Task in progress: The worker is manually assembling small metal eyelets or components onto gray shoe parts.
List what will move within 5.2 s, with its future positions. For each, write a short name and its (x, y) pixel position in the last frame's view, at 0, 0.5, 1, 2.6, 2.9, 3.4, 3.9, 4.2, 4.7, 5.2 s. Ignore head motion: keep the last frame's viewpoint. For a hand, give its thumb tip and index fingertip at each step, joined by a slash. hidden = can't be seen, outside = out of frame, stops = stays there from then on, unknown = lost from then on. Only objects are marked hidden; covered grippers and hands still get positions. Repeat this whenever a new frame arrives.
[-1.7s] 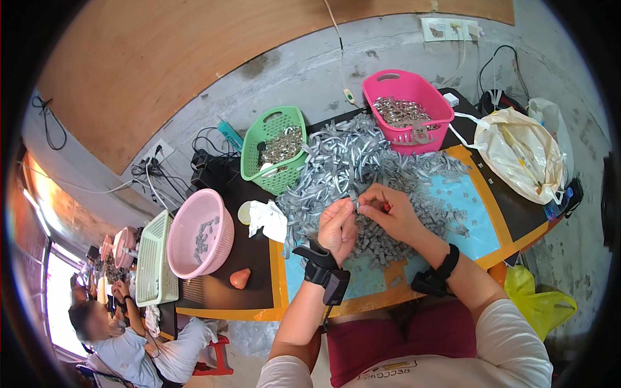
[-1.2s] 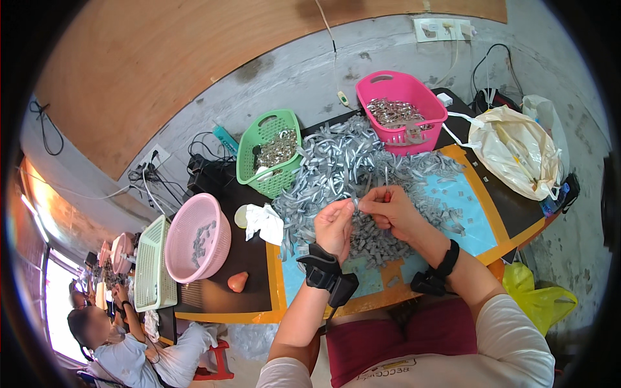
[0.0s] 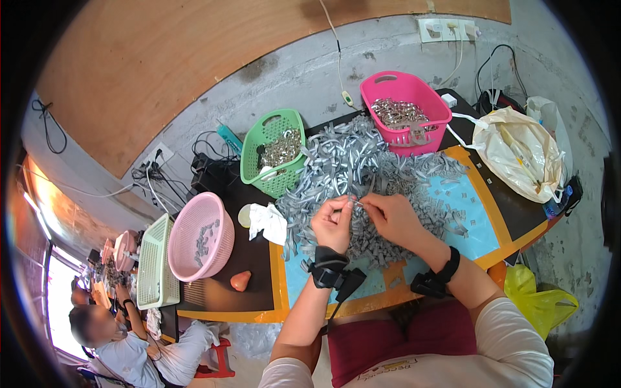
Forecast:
red-handled screwdriver: (374, 194) (375, 196) (387, 202) (393, 184) (410, 178) (409, 174) (404, 179) (403, 179) (400, 183) (401, 184)
left hand: (349, 205)/(348, 204) (340, 205)/(338, 200) (352, 208)/(350, 203) (334, 223)/(330, 213) (342, 223)/(339, 206) (313, 199)/(318, 192) (331, 207)/(326, 194) (330, 227)/(327, 214) (338, 229)/(338, 219) (321, 200)/(328, 196)
right hand: (367, 207)/(366, 206) (368, 208)/(367, 203) (369, 206)/(365, 195) (390, 198)/(390, 197) (414, 181)/(412, 176) (397, 178)/(397, 176) (386, 180)/(392, 183) (385, 181)/(391, 183) stops

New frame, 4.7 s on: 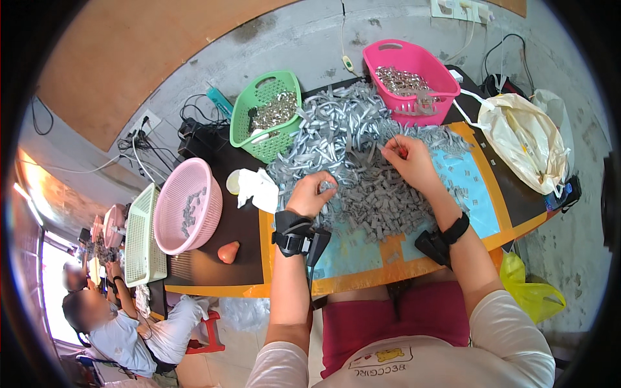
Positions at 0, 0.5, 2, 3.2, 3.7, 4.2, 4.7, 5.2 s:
red-handled screwdriver: (402, 151) (402, 153) (367, 164) (372, 167) (369, 164) (369, 160) (371, 169) (371, 165)
gray ribbon strip: hidden (323, 169) (348, 174) (349, 168) stops
left hand: (333, 196)/(333, 186) (315, 165)/(323, 160) (324, 166)/(329, 158) (331, 166)/(334, 159) (339, 171)/(338, 170) (346, 178)/(341, 168) (341, 174)/(341, 168) (341, 172)/(341, 171)
right hand: (385, 152)/(391, 153) (385, 153)/(391, 154) (354, 165)/(350, 149) (357, 165)/(358, 161) (353, 167)/(358, 173) (355, 171)/(361, 177) (352, 171)/(352, 165) (353, 164)/(350, 161)

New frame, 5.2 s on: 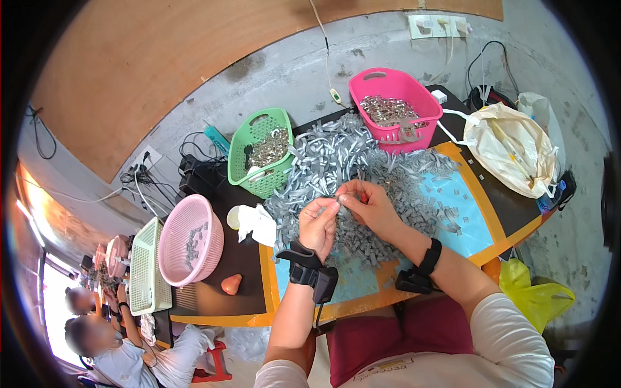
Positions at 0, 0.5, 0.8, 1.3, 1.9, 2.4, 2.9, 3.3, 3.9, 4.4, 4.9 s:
right hand: (344, 197)/(341, 194) (352, 196)/(348, 198) (350, 199)/(351, 202) (348, 199)/(349, 202) (346, 199)/(346, 200) (346, 201)/(347, 202) (341, 214)/(340, 205) (343, 203)/(345, 199) (347, 190)/(346, 187) (346, 203)/(349, 202) (349, 203)/(352, 204)

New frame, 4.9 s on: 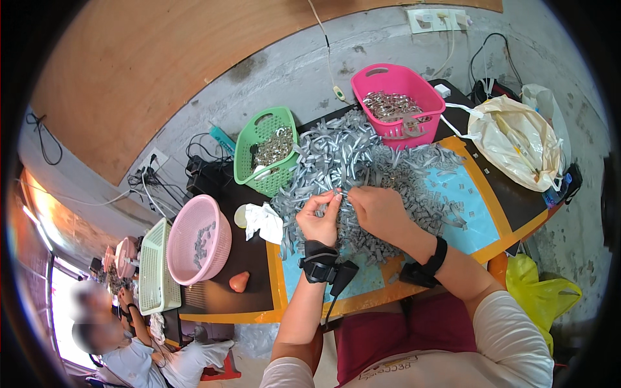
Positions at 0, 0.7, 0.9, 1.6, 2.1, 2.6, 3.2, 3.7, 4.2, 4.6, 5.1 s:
red-handled screwdriver: (356, 199) (352, 199) (364, 194) (365, 196) (366, 190) (365, 192) (382, 179) (380, 181) (376, 182) (369, 190) (366, 195)
left hand: (339, 197)/(335, 197) (321, 195)/(318, 193) (326, 196)/(323, 191) (342, 203)/(340, 198) (338, 203)/(339, 200) (339, 200)/(341, 201) (301, 199)/(304, 190) (319, 194)/(327, 191) (328, 195)/(333, 185) (346, 200)/(347, 193) (345, 199)/(346, 194)
right hand: (353, 199)/(357, 200) (346, 204)/(349, 207) (352, 195)/(353, 193) (351, 200)/(347, 182) (350, 197)/(341, 181) (348, 198)/(347, 196) (375, 188)/(375, 186) (377, 192)/(378, 188) (359, 189)/(356, 186) (354, 197)/(356, 193) (351, 199)/(356, 195)

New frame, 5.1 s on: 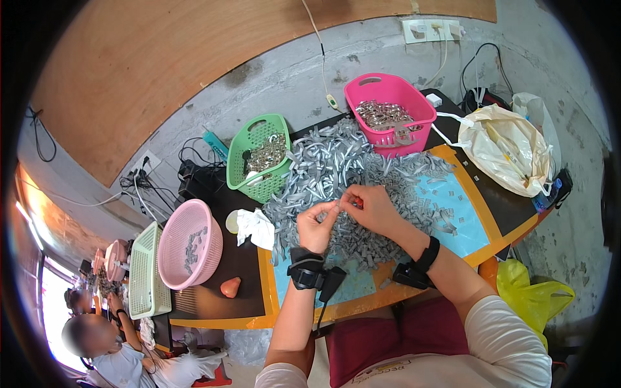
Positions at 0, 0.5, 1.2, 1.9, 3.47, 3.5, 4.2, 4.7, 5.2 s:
red-handled screwdriver: (358, 202) (358, 205) (364, 198) (360, 198) (369, 193) (369, 193) (368, 194) (363, 199) (365, 204)
left hand: (337, 206)/(338, 201) (332, 207)/(335, 209) (327, 203)/(332, 206) (329, 206)/(329, 210) (337, 211)/(335, 208) (337, 211)/(336, 208) (335, 210)/(333, 205) (337, 214)/(335, 212) (328, 209)/(328, 210)

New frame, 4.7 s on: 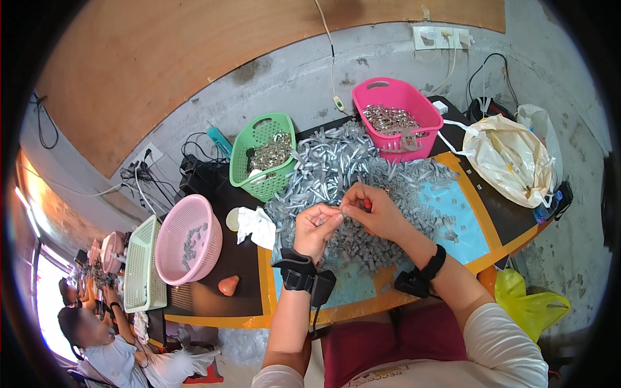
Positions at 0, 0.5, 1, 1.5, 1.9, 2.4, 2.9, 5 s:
red-handled screwdriver: (367, 203) (369, 208) (369, 208) (372, 204) (372, 201) (368, 206) (361, 210) (348, 209)
left hand: (340, 216)/(338, 214) (331, 211)/(331, 212) (333, 213)/(334, 213) (334, 215)/(334, 212) (337, 219)/(336, 219) (332, 216)/(331, 219) (325, 207)/(327, 208) (331, 207)/(330, 206)

